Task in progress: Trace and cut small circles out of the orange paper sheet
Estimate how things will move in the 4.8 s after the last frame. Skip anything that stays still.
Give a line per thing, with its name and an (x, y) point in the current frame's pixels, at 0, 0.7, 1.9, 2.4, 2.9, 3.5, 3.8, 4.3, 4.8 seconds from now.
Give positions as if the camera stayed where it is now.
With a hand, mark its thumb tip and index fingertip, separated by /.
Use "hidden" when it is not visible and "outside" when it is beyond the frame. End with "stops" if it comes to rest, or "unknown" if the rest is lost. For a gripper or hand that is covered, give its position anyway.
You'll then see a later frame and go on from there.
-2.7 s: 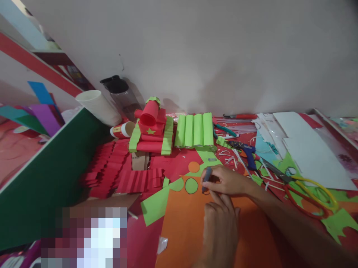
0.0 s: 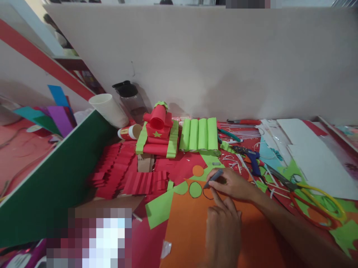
gray pen: (214, 178) (216, 174) (220, 173) (221, 174) (234, 169) (246, 175) (254, 173) (239, 174) (236, 175)
left hand: (236, 213)/(224, 203) (235, 213)/(223, 204) (233, 212)/(224, 204) (234, 211)/(224, 203) (219, 197)/(215, 196) (207, 169)/(207, 169) (216, 168)/(216, 166) (210, 177)/(211, 178) (211, 177)/(213, 179)
right hand: (210, 183)/(209, 184) (212, 177)/(211, 181) (215, 176)/(217, 180) (216, 178)/(219, 181) (228, 171)/(221, 168) (242, 174)/(233, 168) (253, 172)/(241, 168) (239, 174)/(235, 172) (237, 175)/(232, 173)

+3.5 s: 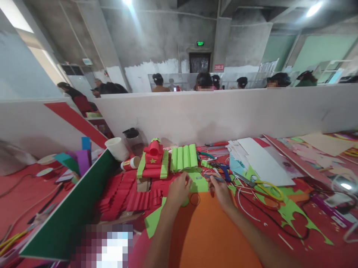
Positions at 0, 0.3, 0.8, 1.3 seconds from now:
left hand: (190, 180)/(190, 181) (198, 179)/(198, 179) (192, 185)/(194, 187) (193, 186)/(195, 188)

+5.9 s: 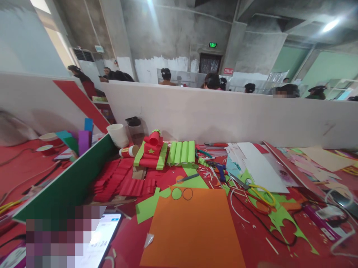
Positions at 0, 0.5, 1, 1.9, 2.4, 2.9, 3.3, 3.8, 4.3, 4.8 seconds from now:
orange paper sheet: (193, 227) (193, 227) (193, 227) (193, 227) (193, 227) (193, 228) (188, 180) (194, 164) (189, 156) (185, 153)
scissors with red and yellow handles: (252, 193) (252, 193) (252, 193) (252, 193) (252, 193) (252, 193) (252, 193) (250, 188) (249, 184) (231, 180)

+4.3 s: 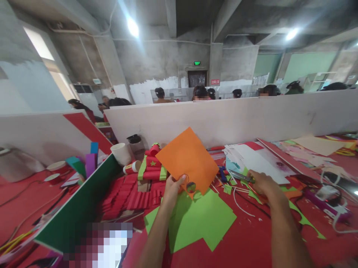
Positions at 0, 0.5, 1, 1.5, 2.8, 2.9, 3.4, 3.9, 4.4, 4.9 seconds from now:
orange paper sheet: (187, 160) (183, 158) (177, 162) (179, 164) (183, 173) stops
scissors with red and yellow handles: (249, 179) (228, 175) (201, 194) (206, 184) (203, 178) (203, 178) (203, 179) (207, 176) (216, 175) (210, 178)
left hand: (187, 176)/(183, 171) (189, 173)/(188, 181) (185, 171)/(185, 175) (190, 174)/(190, 182) (187, 176)/(188, 173) (188, 177)/(189, 175) (185, 177)/(188, 179) (179, 174)/(180, 175) (192, 194)/(186, 201) (169, 182)/(165, 176)
right hand: (253, 182)/(249, 180) (221, 176)/(220, 168) (200, 193)/(192, 193) (206, 184)/(198, 184) (203, 185)/(202, 175) (204, 184)/(202, 174) (205, 185)/(200, 175) (210, 181)/(205, 173) (210, 175)/(209, 170) (202, 180)/(203, 179)

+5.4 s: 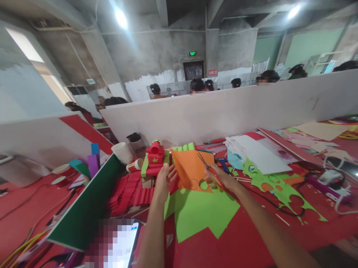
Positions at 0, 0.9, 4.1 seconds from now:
orange paper sheet: (192, 169) (197, 168) (162, 164)
scissors with red and yellow handles: (211, 171) (213, 173) (200, 179)
left hand: (168, 164)/(172, 164) (204, 185)/(203, 185) (185, 166)/(185, 167)
right hand: (204, 173)/(204, 172) (206, 170)/(206, 172) (193, 183)/(193, 180)

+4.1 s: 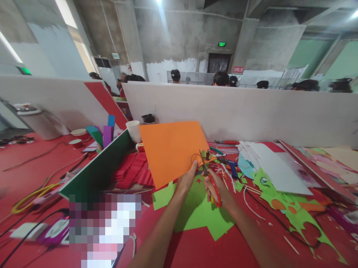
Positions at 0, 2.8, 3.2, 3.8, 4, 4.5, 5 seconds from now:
orange paper sheet: (173, 151) hidden (186, 148) (187, 144) (186, 143) (189, 144) (190, 144)
right hand: (202, 179)/(201, 176) (211, 177)/(206, 176) (211, 178)/(208, 178) (207, 178)/(205, 176) (206, 179)/(204, 176) (209, 179)/(207, 179) (207, 180)/(208, 180)

